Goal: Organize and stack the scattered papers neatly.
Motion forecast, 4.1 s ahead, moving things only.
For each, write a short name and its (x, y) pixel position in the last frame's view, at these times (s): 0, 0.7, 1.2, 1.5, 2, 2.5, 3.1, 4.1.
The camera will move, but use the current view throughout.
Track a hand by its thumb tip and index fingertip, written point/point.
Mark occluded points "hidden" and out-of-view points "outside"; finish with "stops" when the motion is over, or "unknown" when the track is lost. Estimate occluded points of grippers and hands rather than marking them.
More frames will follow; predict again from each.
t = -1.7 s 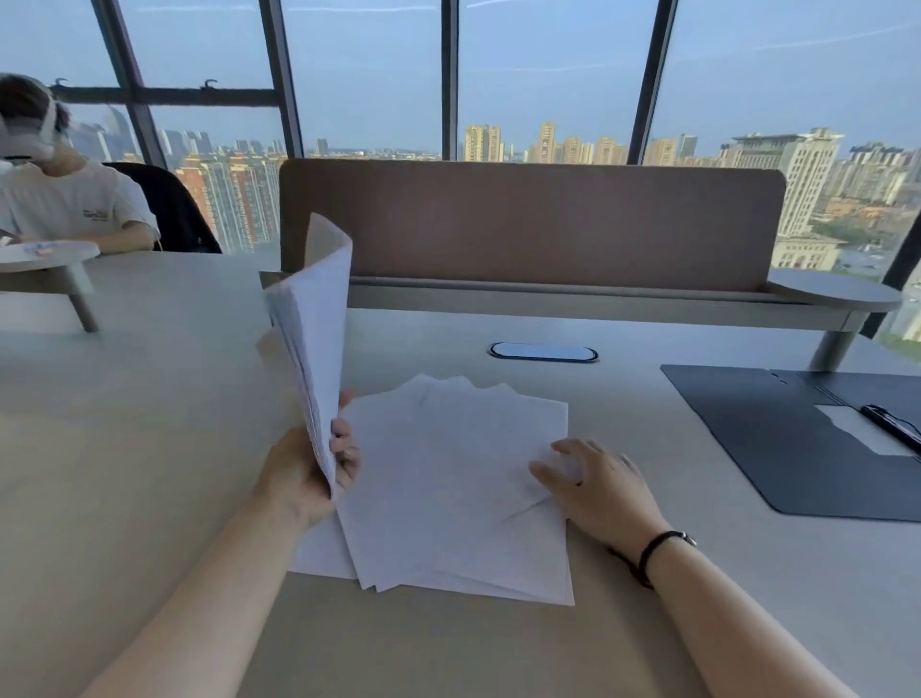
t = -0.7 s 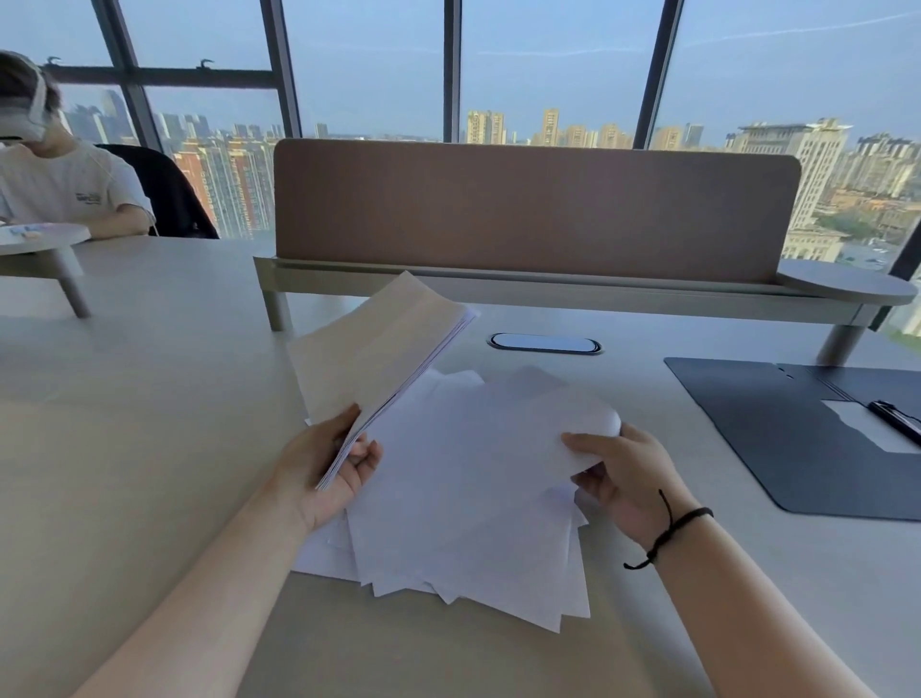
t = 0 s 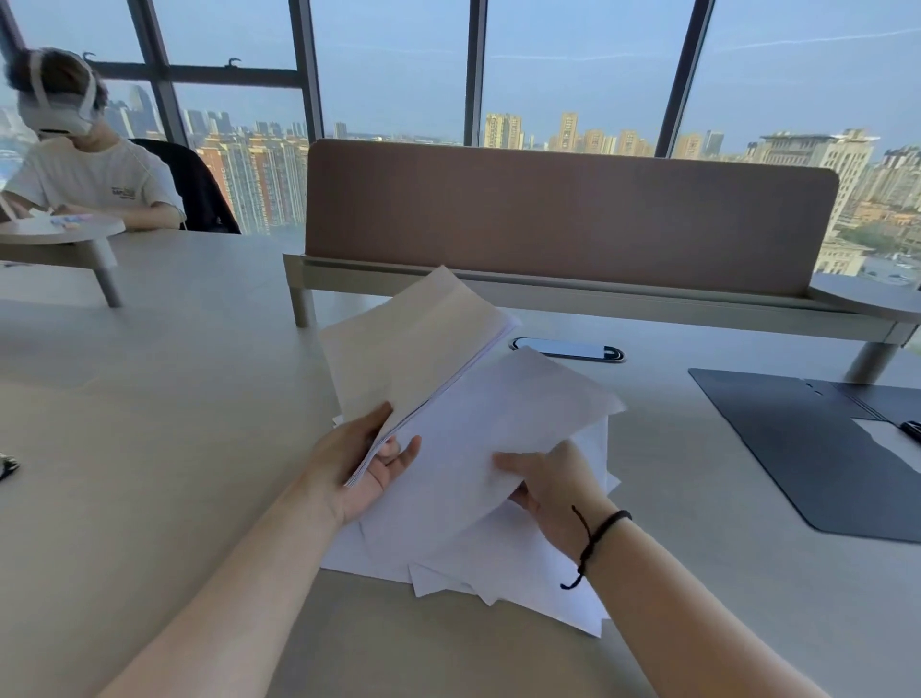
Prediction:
stack of white papers: (410, 357) (414, 363) (426, 367) (423, 368) (431, 391) (450, 406) (504, 455) (519, 466)
loose white paper sheets: (475, 461) (478, 506) (485, 517) (481, 516) (482, 536) (479, 562) hidden hidden
left hand: (395, 409)/(391, 417) (397, 410)/(409, 406) (399, 412)/(408, 407) (400, 412)/(410, 406) (390, 407)/(393, 409) (403, 422)/(402, 422) (426, 441)/(437, 436) (449, 453)/(453, 449)
right hand: (493, 463)/(499, 444) (506, 424)/(556, 425) (516, 448)/(548, 454) (494, 429)/(514, 433) (585, 421)/(635, 415) (564, 485)/(550, 475) (626, 463)/(605, 451) (639, 445)/(604, 439)

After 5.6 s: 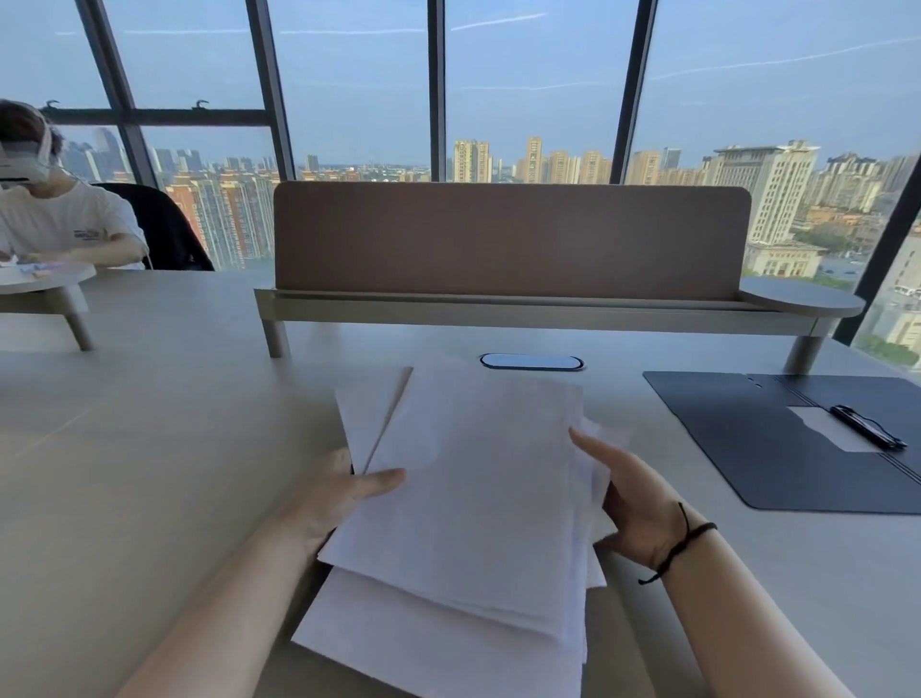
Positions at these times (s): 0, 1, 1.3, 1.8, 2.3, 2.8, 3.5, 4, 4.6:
stack of white papers: (468, 496) (489, 506) (487, 425) (503, 382) (505, 417) (524, 382) (508, 393) (531, 347) (482, 443)
left hand: (411, 476)/(412, 459) (428, 487)/(427, 455) (428, 419)/(408, 381) (459, 362)/(441, 317) (434, 325)/(440, 315) (458, 367)/(467, 391) (455, 490)/(455, 463) (460, 413)/(462, 399) (396, 429)/(382, 398)
right hand: (561, 439)/(535, 447) (588, 421)/(548, 431) (600, 376)/(578, 375) (618, 281)/(590, 273) (618, 279)/(593, 305) (562, 374)/(562, 375) (541, 476)/(531, 473) (525, 443)/(516, 429) (588, 430)/(584, 407)

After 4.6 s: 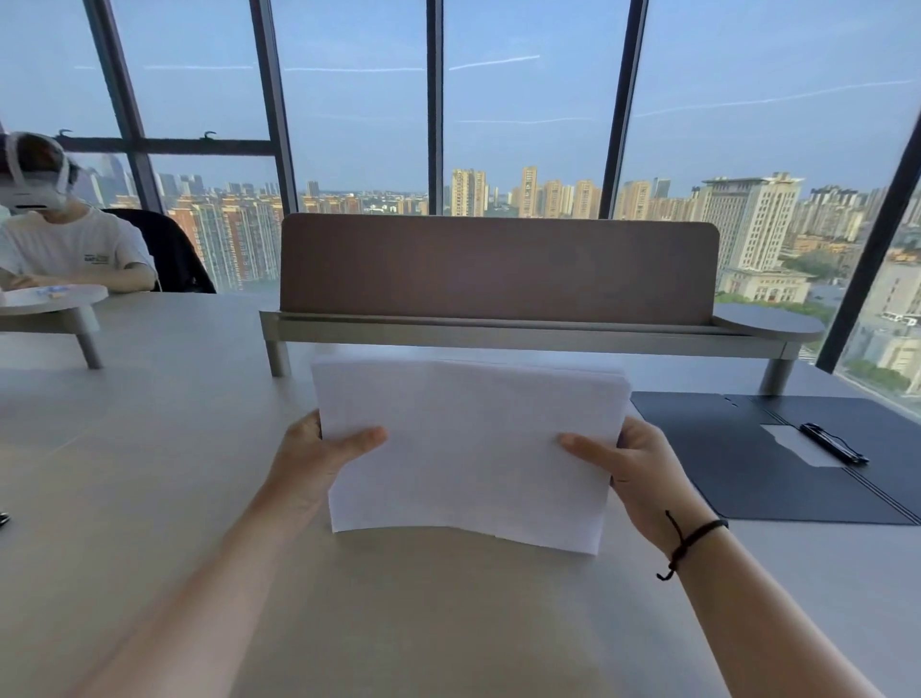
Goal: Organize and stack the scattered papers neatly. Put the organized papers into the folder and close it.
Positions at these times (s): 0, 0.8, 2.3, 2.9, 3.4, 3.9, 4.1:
stack of white papers: (469, 452) (474, 446) (675, 407) (571, 449) (458, 462) (462, 449) (463, 474)
black clip folder: (809, 452) (809, 452) (872, 465) (557, 535) (434, 514) stops
left hand: (392, 438)/(379, 411) (400, 469)/(393, 444) (727, 513)/(714, 495) (479, 523)/(469, 507) (401, 491)/(423, 476) (408, 438)/(419, 434) (398, 452)/(412, 441)
right hand: (565, 441)/(562, 420) (543, 473)/(538, 474) (740, 458)/(730, 462) (641, 495)/(628, 501) (513, 506)/(504, 507) (523, 472)/(507, 481) (612, 408)/(543, 444)

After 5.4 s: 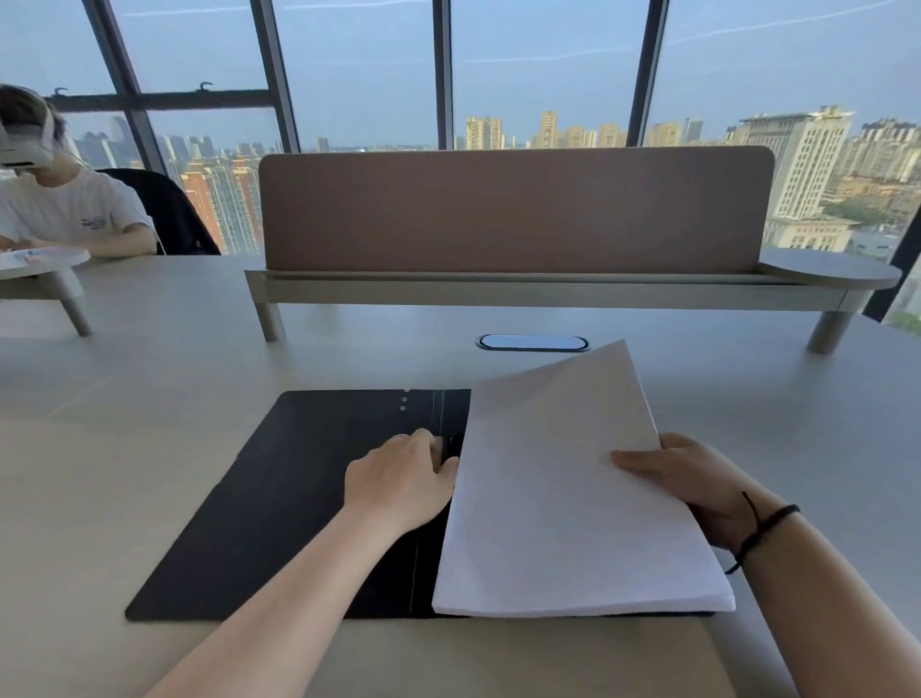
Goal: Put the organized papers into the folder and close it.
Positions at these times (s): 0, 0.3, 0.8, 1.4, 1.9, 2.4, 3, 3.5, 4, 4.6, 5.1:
stack of white papers: (564, 489) (580, 470) (579, 479) (552, 492) (553, 492) (553, 494) (549, 492) (543, 485) stops
black clip folder: (424, 496) (424, 496) (424, 496) (424, 496) (424, 496) (424, 496) (424, 496) (424, 496) (418, 490) (412, 495) (526, 489)
left hand: (456, 452)/(436, 453) (471, 448)/(445, 460) (472, 449)/(433, 481) (443, 451)/(421, 471) (463, 462)/(432, 480) (460, 463)/(429, 481) (462, 461)/(439, 488) (449, 450)/(434, 466) (279, 494)/(225, 490) (253, 446)/(231, 483) (534, 316)/(542, 293)
right hand: (615, 463)/(600, 463) (636, 456)/(619, 460) (630, 462)/(608, 464) (601, 460)/(587, 463) (607, 452)/(603, 445) (605, 449)/(598, 458) (586, 460)/(623, 440) (560, 474)/(596, 440) (489, 544)/(507, 522) (490, 543)/(503, 518) (529, 542)/(536, 528)

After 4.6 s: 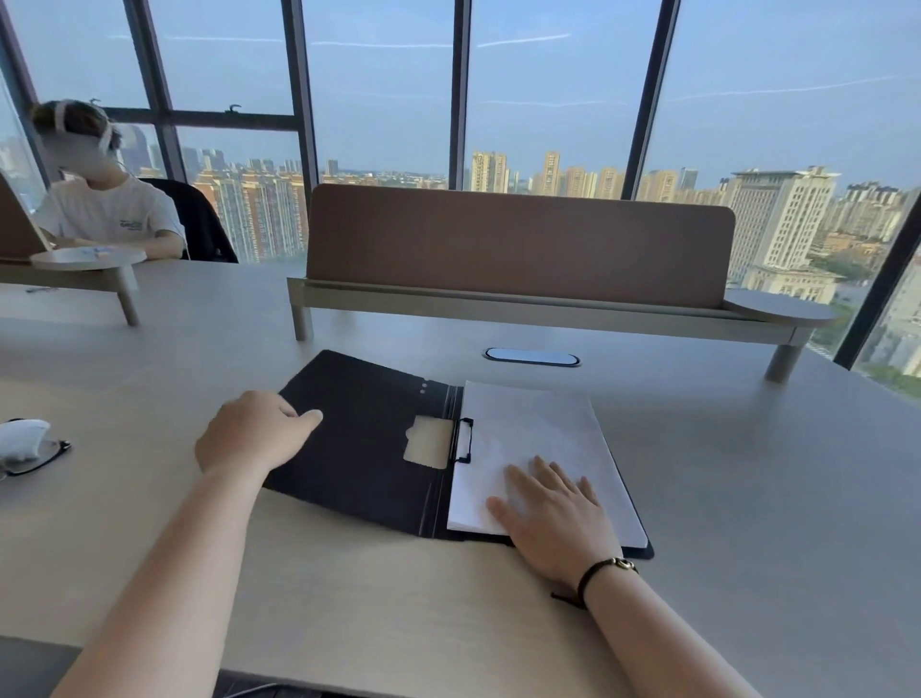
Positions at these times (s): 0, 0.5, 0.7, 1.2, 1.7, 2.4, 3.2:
black clip folder: (439, 453) (533, 422) (543, 453) (536, 465) (535, 466) (542, 470) (823, 465)
left hand: (314, 411)/(295, 438) (544, 313)/(549, 300) (508, 435)/(515, 429) (502, 471)/(485, 438) (494, 464)/(489, 440) (493, 432)/(491, 415) (764, 436)/(759, 427)
right hand: (496, 497)/(505, 485) (526, 496)/(531, 492) (585, 502)/(572, 498) (673, 447)/(650, 454) (499, 484)/(498, 462) (507, 486)/(514, 452) (807, 451)/(807, 441)

